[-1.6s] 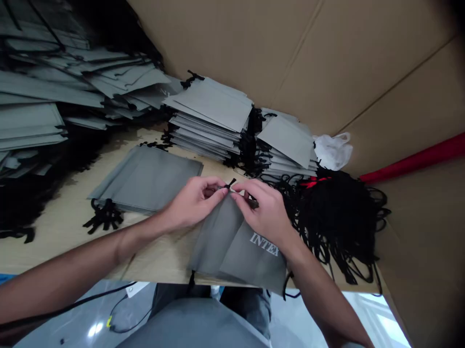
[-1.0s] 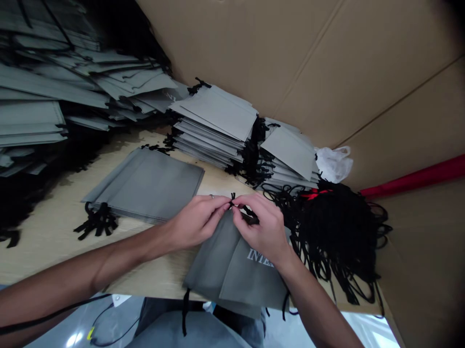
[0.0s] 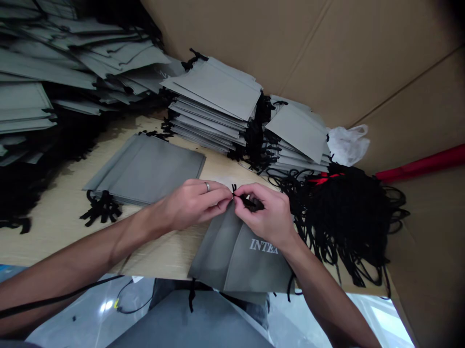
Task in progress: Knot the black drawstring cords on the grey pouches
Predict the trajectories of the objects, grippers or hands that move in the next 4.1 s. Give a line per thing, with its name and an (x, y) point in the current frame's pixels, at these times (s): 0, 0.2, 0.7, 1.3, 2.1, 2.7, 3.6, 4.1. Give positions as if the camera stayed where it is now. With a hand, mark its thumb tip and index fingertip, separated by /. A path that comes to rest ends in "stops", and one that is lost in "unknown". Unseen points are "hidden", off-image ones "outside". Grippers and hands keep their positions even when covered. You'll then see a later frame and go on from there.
grey INTEX drawstring pouch: (214, 249) (215, 252) (213, 260) (211, 256) (178, 259) (184, 274) (196, 255) (203, 258)
grey INTEX drawstring pouch: (259, 255) (259, 256) (257, 262) (253, 263) (263, 267) (265, 270) (265, 254) (266, 258)
left hand: (228, 201)/(230, 203) (226, 201)/(227, 204) (229, 203)/(228, 200) (227, 204)/(228, 201) (230, 205)/(217, 218) (229, 211)/(206, 217) (233, 201)/(232, 206) (227, 203)/(227, 208)
right hand: (239, 198)/(235, 196) (236, 200)/(232, 199) (235, 203)/(234, 197) (235, 201)/(235, 197) (236, 208)/(236, 202) (240, 211)/(245, 200) (244, 197)/(241, 194) (233, 207)/(231, 202)

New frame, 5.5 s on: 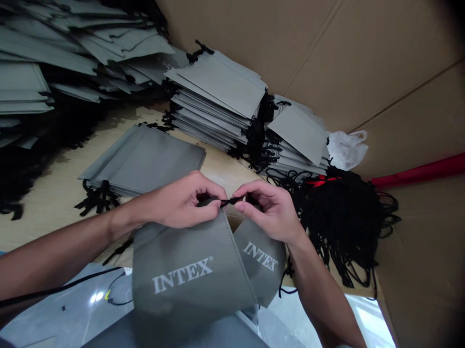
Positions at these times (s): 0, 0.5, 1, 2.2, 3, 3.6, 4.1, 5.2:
grey INTEX drawstring pouch: (186, 274) (195, 249) (190, 248) (199, 244) (199, 246) (198, 245) (198, 245) (196, 258)
grey INTEX drawstring pouch: (260, 259) (253, 233) (258, 254) (257, 237) (260, 252) stops
left hand: (218, 210)/(209, 218) (230, 199)/(231, 203) (228, 200)/(219, 212) (229, 189)/(230, 187) (231, 193)/(234, 196) (229, 194)/(233, 197) (230, 195)/(233, 197) (227, 208)/(228, 211)
right hand: (235, 207)/(235, 198) (252, 189)/(240, 183) (229, 203)/(235, 207) (256, 188)/(251, 185) (246, 198)/(246, 206) (247, 199)/(244, 207) (246, 199)/(244, 207) (230, 207)/(226, 201)

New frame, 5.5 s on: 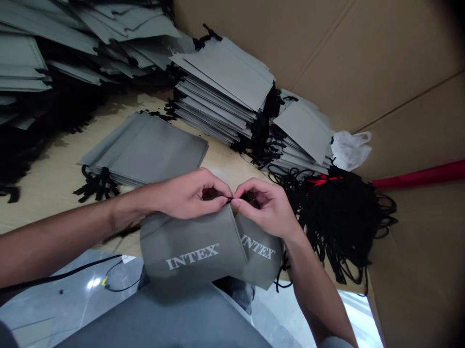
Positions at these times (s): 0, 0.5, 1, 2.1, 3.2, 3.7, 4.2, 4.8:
grey INTEX drawstring pouch: (193, 251) (179, 277) (188, 247) (193, 249) (196, 247) (192, 239) (190, 237) (187, 237)
grey INTEX drawstring pouch: (259, 251) (253, 258) (257, 248) (257, 251) (262, 255) (253, 233) (252, 241) (255, 244)
left hand: (226, 207)/(220, 215) (230, 209)/(218, 223) (234, 203)/(225, 212) (235, 204)/(224, 210) (233, 193)/(233, 190) (233, 187)/(234, 185) (229, 187)/(233, 191) (228, 190)/(234, 198)
right hand: (230, 205)/(233, 199) (235, 208)/(238, 201) (236, 204)/(238, 195) (237, 184)/(245, 208) (245, 181)/(243, 197) (251, 194)/(245, 185) (251, 192)/(249, 193) (257, 201)/(237, 200)

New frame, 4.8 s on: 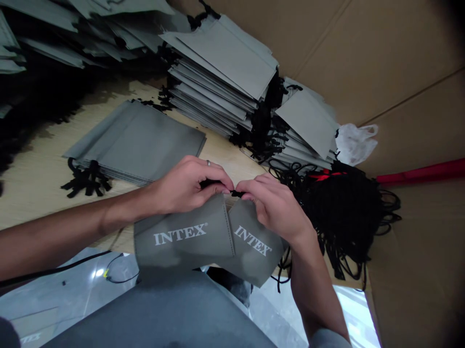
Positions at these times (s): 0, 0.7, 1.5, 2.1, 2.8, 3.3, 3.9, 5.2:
grey INTEX drawstring pouch: (254, 242) (254, 244) (252, 244) (251, 244) (250, 244) (250, 243) (250, 243) (256, 252)
right hand: (256, 197)/(236, 196) (253, 196)/(239, 200) (253, 195)/(237, 198) (249, 194)/(236, 195) (246, 195)/(236, 197) (247, 193)/(237, 196) (247, 191)/(239, 196) (243, 220)/(228, 195)

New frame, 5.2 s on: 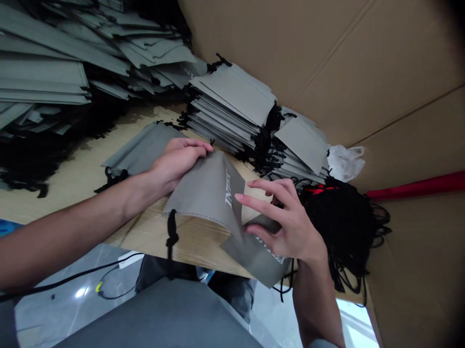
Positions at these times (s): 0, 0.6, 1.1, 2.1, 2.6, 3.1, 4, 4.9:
grey INTEX drawstring pouch: hidden (232, 197) (193, 225) (192, 242) stops
grey INTEX drawstring pouch: (260, 249) (278, 268) (266, 244) (244, 231) (246, 238) (247, 242) (242, 244) (237, 239)
right hand: (248, 224)/(237, 199) (279, 185)/(269, 186) (278, 180)/(269, 194) (247, 191)/(250, 187) (245, 195)/(241, 193) stops

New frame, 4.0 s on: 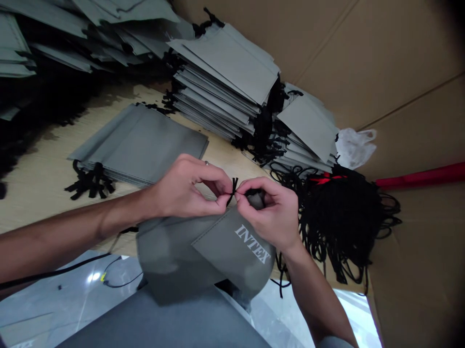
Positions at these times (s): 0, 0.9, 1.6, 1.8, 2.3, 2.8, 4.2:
grey INTEX drawstring pouch: (176, 253) (178, 250) (181, 250) (179, 248) (180, 251) (185, 248) (181, 241)
grey INTEX drawstring pouch: (240, 246) (233, 242) (233, 242) (232, 241) (234, 242) (246, 235) (246, 240)
left hand: (228, 198)/(228, 198) (226, 190)/(229, 192) (229, 190)/(230, 193) (227, 187)/(229, 189) (227, 189)/(229, 193) (234, 193)/(235, 196) (227, 193)/(234, 192)
right hand: (241, 197)/(239, 193) (240, 194)/(236, 191) (240, 192)/(233, 194) (241, 192)/(234, 189) (241, 192)/(235, 189) (248, 192)/(248, 175) (245, 192)/(244, 187)

